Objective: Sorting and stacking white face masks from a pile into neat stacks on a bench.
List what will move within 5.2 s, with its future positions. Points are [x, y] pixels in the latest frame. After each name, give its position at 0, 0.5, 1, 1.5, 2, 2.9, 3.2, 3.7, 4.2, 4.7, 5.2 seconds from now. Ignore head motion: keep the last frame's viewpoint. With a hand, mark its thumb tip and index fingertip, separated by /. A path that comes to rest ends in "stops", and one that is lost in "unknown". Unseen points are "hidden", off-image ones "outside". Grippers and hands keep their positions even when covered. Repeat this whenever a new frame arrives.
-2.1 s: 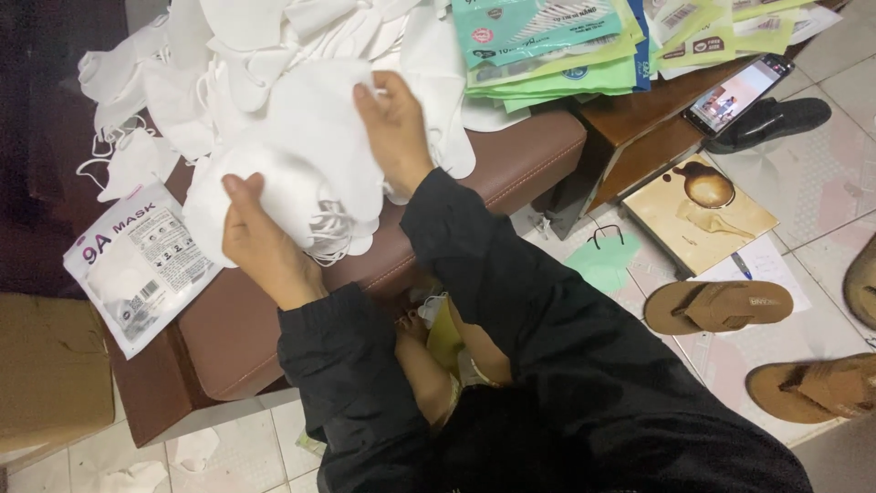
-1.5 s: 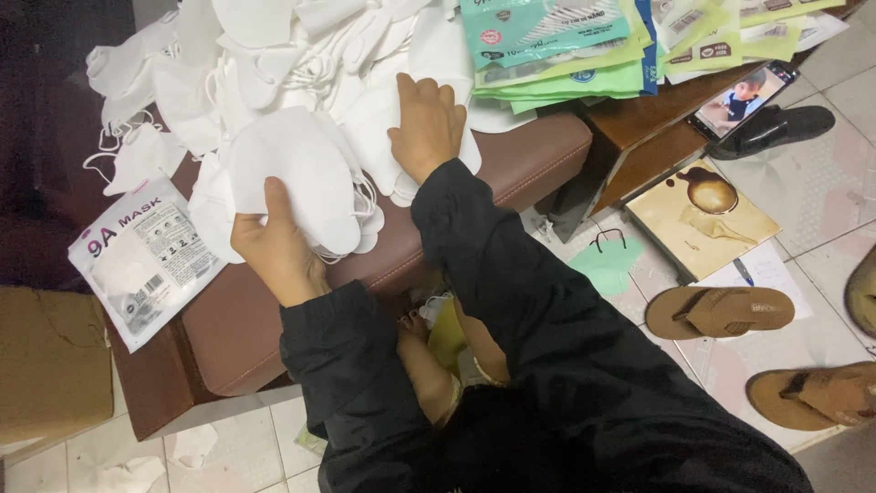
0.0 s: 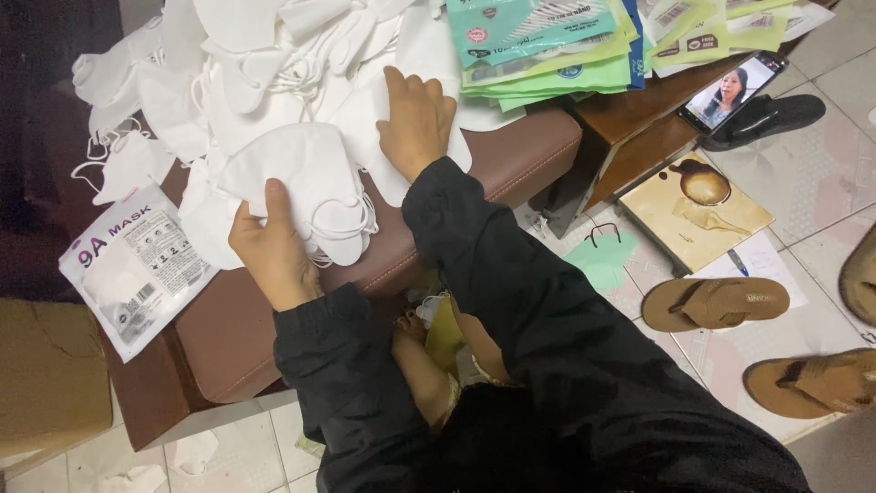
stack of white face masks: [294, 185] [289, 193] [286, 202] [250, 186] [278, 199] [275, 194] [276, 191] [265, 196] [307, 206] [292, 188] [294, 187]
white face mask: [381, 123] [328, 125] [272, 184] [246, 179] hidden hidden hidden hidden hidden hidden hidden
white face mask: hidden hidden hidden [374, 120] [372, 117] [275, 180] [274, 178] [256, 185] hidden hidden hidden
white face mask: hidden hidden hidden hidden hidden hidden [385, 104] [352, 141] [312, 182] [292, 174] [292, 176]
left hand: [270, 182]/[273, 175] [263, 184]/[242, 192] [257, 174]/[255, 176] [233, 190]/[226, 181] [257, 194]/[236, 177] [256, 192]/[247, 176] [257, 193]/[252, 177] [246, 202]/[242, 184] [304, 181]/[300, 183] [258, 187]/[250, 176] [260, 187]/[253, 179]
right hand: [383, 122]/[389, 72] [359, 80]/[361, 82] [307, 137]/[306, 133] [378, 129]/[385, 78] [385, 114]/[383, 72] [371, 119]/[376, 82] [385, 127]/[395, 75] [340, 147]/[339, 120] [307, 202]/[299, 100] [376, 127]/[383, 70] [397, 110]/[381, 93]

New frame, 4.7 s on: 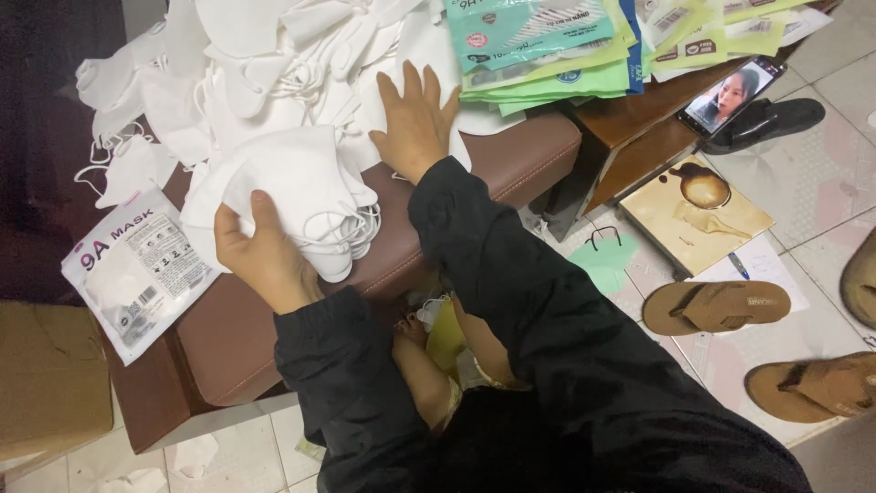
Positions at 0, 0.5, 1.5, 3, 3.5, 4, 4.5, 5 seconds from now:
stack of white face masks: [290, 194] [292, 193] [287, 206] [257, 198] [278, 188] [278, 186] [262, 196] [276, 187]
white face mask: [381, 116] [375, 121] [290, 186] hidden hidden hidden hidden hidden
white face mask: hidden hidden hidden [336, 99] [278, 175] [278, 175] hidden hidden
white face mask: hidden hidden hidden hidden [346, 123] [350, 121] [316, 118] [274, 175]
left hand: [256, 193]/[249, 183] [258, 194]/[252, 185] [247, 195]/[253, 205] [221, 207]/[206, 200] [256, 191]/[245, 180] [256, 192]/[236, 175] [239, 200]/[224, 183] [253, 185]/[235, 186]
right hand: [375, 133]/[382, 76] [395, 117]/[380, 99] [296, 172]/[305, 115] [377, 74]/[379, 63] [342, 105]/[350, 93] [378, 128]/[372, 114] [354, 89]/[354, 91] [321, 131]/[318, 122]

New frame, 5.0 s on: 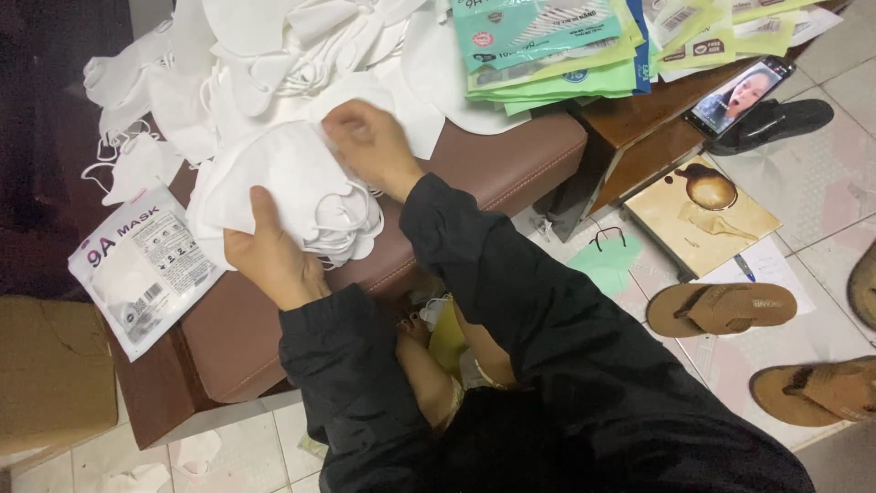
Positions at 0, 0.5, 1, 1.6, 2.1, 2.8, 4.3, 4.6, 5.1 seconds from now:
stack of white face masks: [281, 185] [274, 184] [273, 184] [270, 187] [292, 196] [264, 192] [276, 189] [278, 189] [288, 186]
white face mask: [349, 99] [343, 115] [339, 108] [337, 105] [288, 172] [256, 181] hidden hidden hidden
white face mask: hidden hidden hidden hidden [341, 93] [338, 111] [266, 160] [262, 163] hidden
white face mask: hidden hidden hidden hidden hidden hidden [358, 114] [343, 106] [286, 155]
left hand: [258, 183]/[239, 183] [251, 189]/[232, 175] [250, 190]/[230, 179] [244, 194]/[224, 183] [246, 171]/[250, 175] [233, 194]/[211, 195] [252, 187]/[232, 183] [253, 185]/[233, 192] [254, 173]/[234, 196]
right hand: [325, 129]/[322, 120] [373, 131]/[376, 108] [369, 110]/[378, 72] [362, 90]/[367, 55] [328, 140]/[309, 118] [359, 130]/[380, 87] [369, 129]/[394, 75] [378, 85]/[382, 87] [325, 128]/[336, 136]

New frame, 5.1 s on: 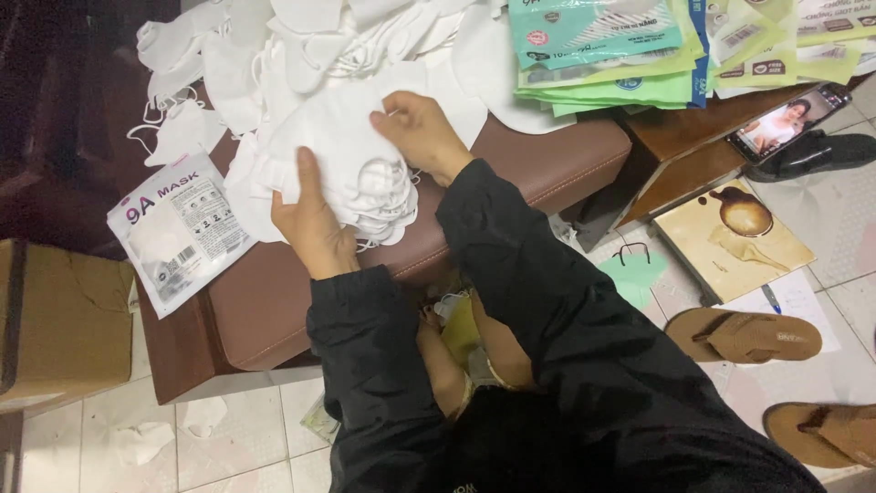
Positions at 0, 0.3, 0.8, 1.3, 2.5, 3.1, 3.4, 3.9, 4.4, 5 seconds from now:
stack of white face masks: [333, 167] [329, 161] [335, 164] [328, 175] [355, 165] [328, 154] [309, 160] [309, 162] [265, 165] [273, 160]
white face mask: hidden [400, 101] [396, 96] [330, 134] [354, 144] hidden hidden hidden hidden hidden
white face mask: hidden hidden hidden hidden hidden [391, 106] [381, 58] [304, 148] [258, 155] hidden
white face mask: hidden hidden hidden hidden hidden hidden hidden hidden [362, 156] [374, 116]
left hand: [305, 151]/[278, 172] [304, 161]/[285, 162] [315, 158]/[300, 155] [292, 162]/[277, 154] [353, 159]/[298, 135] [316, 163]/[304, 148] [294, 156]/[289, 151] [314, 163]/[272, 156] [271, 179]/[255, 166] [278, 178]/[266, 162]
right hand: [373, 113]/[382, 123] [402, 121]/[419, 75] [423, 69]/[425, 63] [380, 93]/[385, 94] [375, 113]/[377, 77] [417, 117]/[429, 90] [427, 55]/[429, 69] [375, 107]/[379, 100] [362, 163]/[374, 125] [416, 85]/[415, 72]

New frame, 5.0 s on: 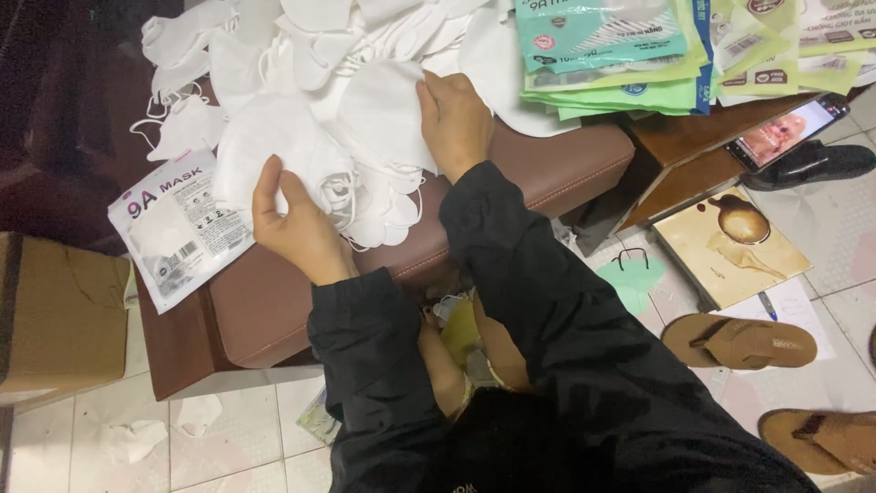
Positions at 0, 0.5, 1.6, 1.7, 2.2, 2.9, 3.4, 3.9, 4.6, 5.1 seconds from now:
stack of white face masks: [281, 157] [289, 162] [308, 162] [301, 162] [330, 164] [305, 163] [300, 160] [299, 162] [334, 164] [374, 181]
white face mask: [381, 116] [364, 101] [312, 151] [304, 154] hidden hidden hidden hidden hidden hidden
white face mask: hidden hidden [390, 110] [387, 91] [330, 148] hidden hidden hidden hidden hidden
white face mask: hidden hidden hidden hidden hidden [395, 119] [392, 126] [383, 103] [336, 135] hidden
left hand: [285, 176]/[273, 160] [278, 161]/[276, 151] [300, 175]/[293, 155] [290, 174]/[281, 156] [305, 165]/[314, 170] [288, 169]/[282, 151] [288, 174]/[278, 156] [288, 176]/[281, 155] [329, 149]/[327, 143] [344, 162]/[327, 140]
right hand: [424, 87]/[423, 74] [412, 79]/[409, 80] [425, 84]/[425, 83] [432, 70]/[431, 68] [388, 97]/[388, 95] [393, 112]/[409, 96] [408, 133]/[424, 95] [430, 80]/[424, 72] [386, 101]/[385, 104] [387, 140]/[353, 114]

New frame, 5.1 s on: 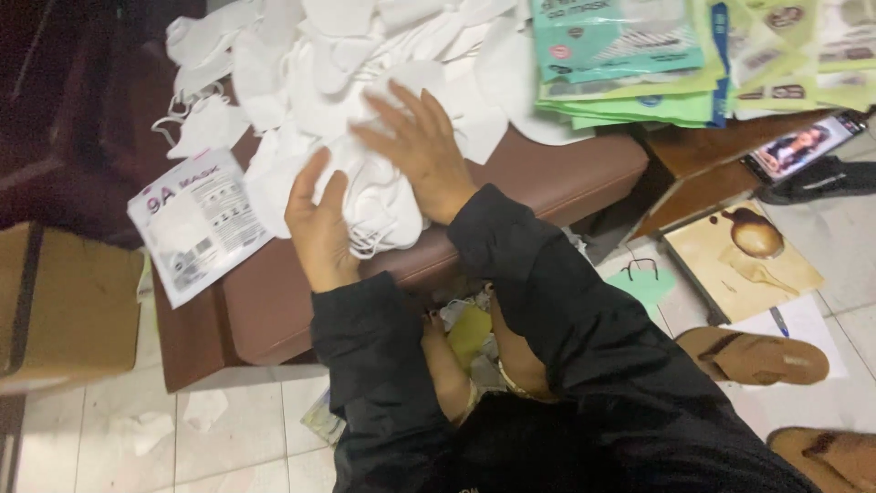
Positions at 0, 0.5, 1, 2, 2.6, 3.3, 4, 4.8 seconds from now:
stack of white face masks: [372, 192] [399, 177] [392, 169] [316, 169] [307, 171] stops
left hand: [342, 173]/[325, 152] [429, 203]/[372, 152] [419, 186]/[377, 149] [293, 171]/[301, 148] [286, 174]/[294, 152] [285, 167]/[300, 148] stops
right hand: [385, 151]/[351, 126] [415, 192]/[414, 158] [398, 186]/[398, 169] [371, 146]/[357, 113] [357, 146]/[345, 115] [352, 174]/[344, 142] [347, 160]/[341, 137] [356, 158]/[343, 114]

